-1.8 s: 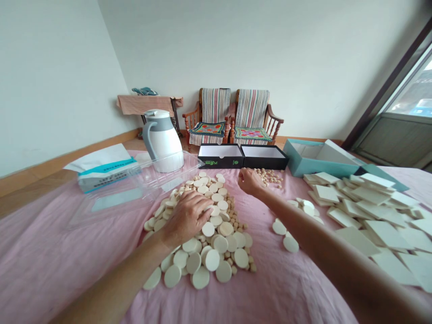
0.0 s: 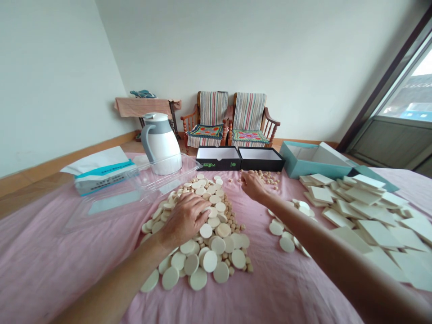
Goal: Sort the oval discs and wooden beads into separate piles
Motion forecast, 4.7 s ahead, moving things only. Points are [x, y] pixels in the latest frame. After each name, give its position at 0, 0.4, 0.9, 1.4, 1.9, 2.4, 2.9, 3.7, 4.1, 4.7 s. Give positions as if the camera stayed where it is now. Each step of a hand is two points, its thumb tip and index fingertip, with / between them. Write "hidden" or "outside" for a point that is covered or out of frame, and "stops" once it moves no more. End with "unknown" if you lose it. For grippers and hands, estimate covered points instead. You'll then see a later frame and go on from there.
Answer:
small wooden bead: hidden hidden [230, 201] [243, 179] hidden hidden hidden hidden hidden hidden
small wooden bead: hidden hidden hidden hidden [230, 206] [273, 179] hidden hidden hidden hidden
small wooden bead: hidden hidden hidden hidden hidden hidden hidden [234, 211] [250, 194] hidden
right hand: [246, 183]/[242, 183] [236, 185]/[229, 187] [238, 204]/[230, 202] [250, 185]/[241, 181] [235, 209]/[230, 206] [280, 181]/[272, 176] [246, 232]/[240, 227] [242, 214]/[235, 212] [258, 198]/[251, 196] [231, 210]/[223, 204]

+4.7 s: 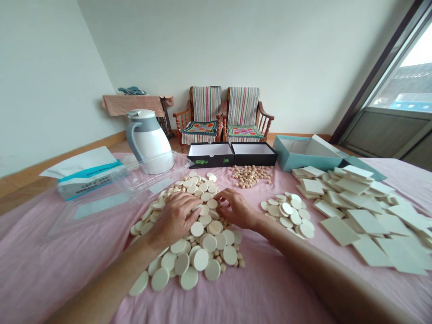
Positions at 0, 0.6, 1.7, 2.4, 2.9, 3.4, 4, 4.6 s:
small wooden bead: [218, 204] [252, 178] hidden hidden hidden hidden hidden hidden
small wooden bead: hidden hidden hidden hidden [222, 208] [245, 181] hidden hidden
right hand: [222, 208]/[215, 202] [255, 181]/[247, 176] [248, 186]/[241, 184] [256, 183]/[249, 178] [231, 211]/[222, 209] [250, 185]/[243, 181] [231, 208]/[222, 210] [242, 194]/[238, 195]

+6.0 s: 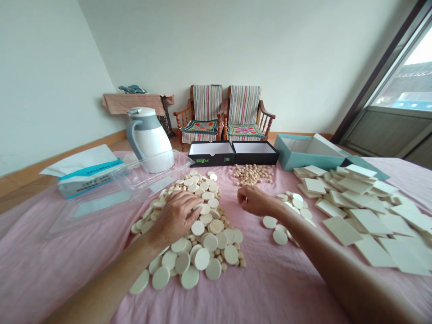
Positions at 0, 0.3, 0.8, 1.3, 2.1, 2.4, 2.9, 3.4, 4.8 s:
small wooden bead: hidden hidden hidden hidden [223, 213] [227, 212] [246, 181] hidden hidden
right hand: [248, 203]/[242, 206] [259, 181]/[248, 177] [234, 211]/[224, 211] [249, 197]/[242, 197] [231, 216]/[225, 215] [231, 217]/[228, 218] [250, 184]/[247, 184] [229, 214]/[223, 214] [240, 212]/[233, 215]

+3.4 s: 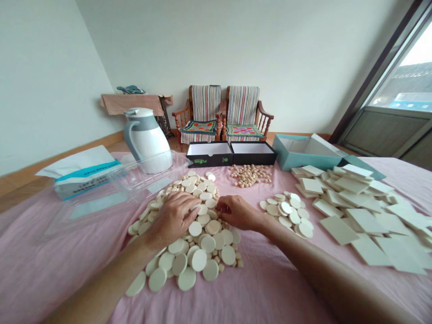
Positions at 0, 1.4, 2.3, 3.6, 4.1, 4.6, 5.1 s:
small wooden bead: hidden hidden hidden hidden [223, 226] [253, 206] [250, 205]
right hand: [226, 215]/[220, 214] [237, 213]/[231, 216] [226, 206]/[222, 207] [252, 186]/[249, 184] [229, 229]/[226, 229] [260, 185]/[256, 184] [255, 204]/[249, 206]

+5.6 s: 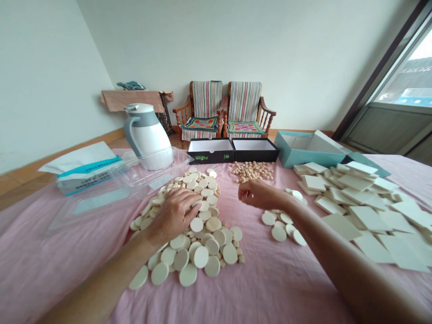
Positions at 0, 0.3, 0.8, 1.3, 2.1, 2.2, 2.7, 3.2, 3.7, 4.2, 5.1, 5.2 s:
cream oval disc: [236, 233] [237, 233] [286, 211] hidden hidden hidden hidden hidden hidden hidden hidden hidden
cream oval disc: [212, 246] [212, 246] [212, 246] [212, 246] [212, 246] [212, 246] [212, 246] [212, 246] [212, 246] [266, 206] hidden hidden
left hand: [201, 205]/[204, 200] [201, 205]/[205, 201] [201, 206]/[206, 201] [205, 214]/[209, 207] [206, 214]/[212, 206] [206, 214]/[212, 206] [206, 213]/[211, 205] [204, 211]/[211, 205] stops
right hand: [249, 199]/[244, 203] [244, 244]/[229, 230] [289, 216]/[275, 210] [247, 229]/[240, 221] [237, 241]/[226, 228] [235, 247]/[224, 230] [238, 231]/[229, 228] [256, 211]/[246, 205] [213, 232]/[211, 222] [265, 208]/[258, 203] [260, 191]/[249, 188] [247, 215]/[236, 215]

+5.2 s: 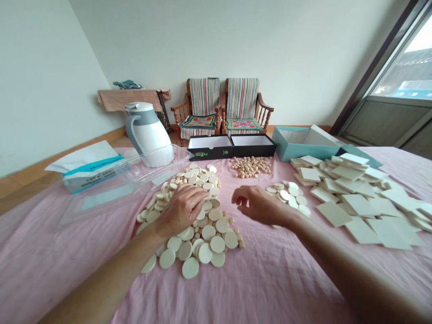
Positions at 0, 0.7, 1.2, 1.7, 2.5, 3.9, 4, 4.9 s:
cream oval disc: hidden [215, 214] [215, 214] [284, 193] hidden hidden hidden hidden
cream oval disc: hidden hidden hidden hidden hidden [249, 192] [268, 196] hidden
right hand: [245, 205]/[235, 205] [244, 196]/[239, 195] [216, 221]/[211, 211] [285, 195]/[281, 191] [259, 176]/[256, 177] [252, 191]/[247, 196] [268, 193]/[265, 198] [241, 203]/[235, 198]

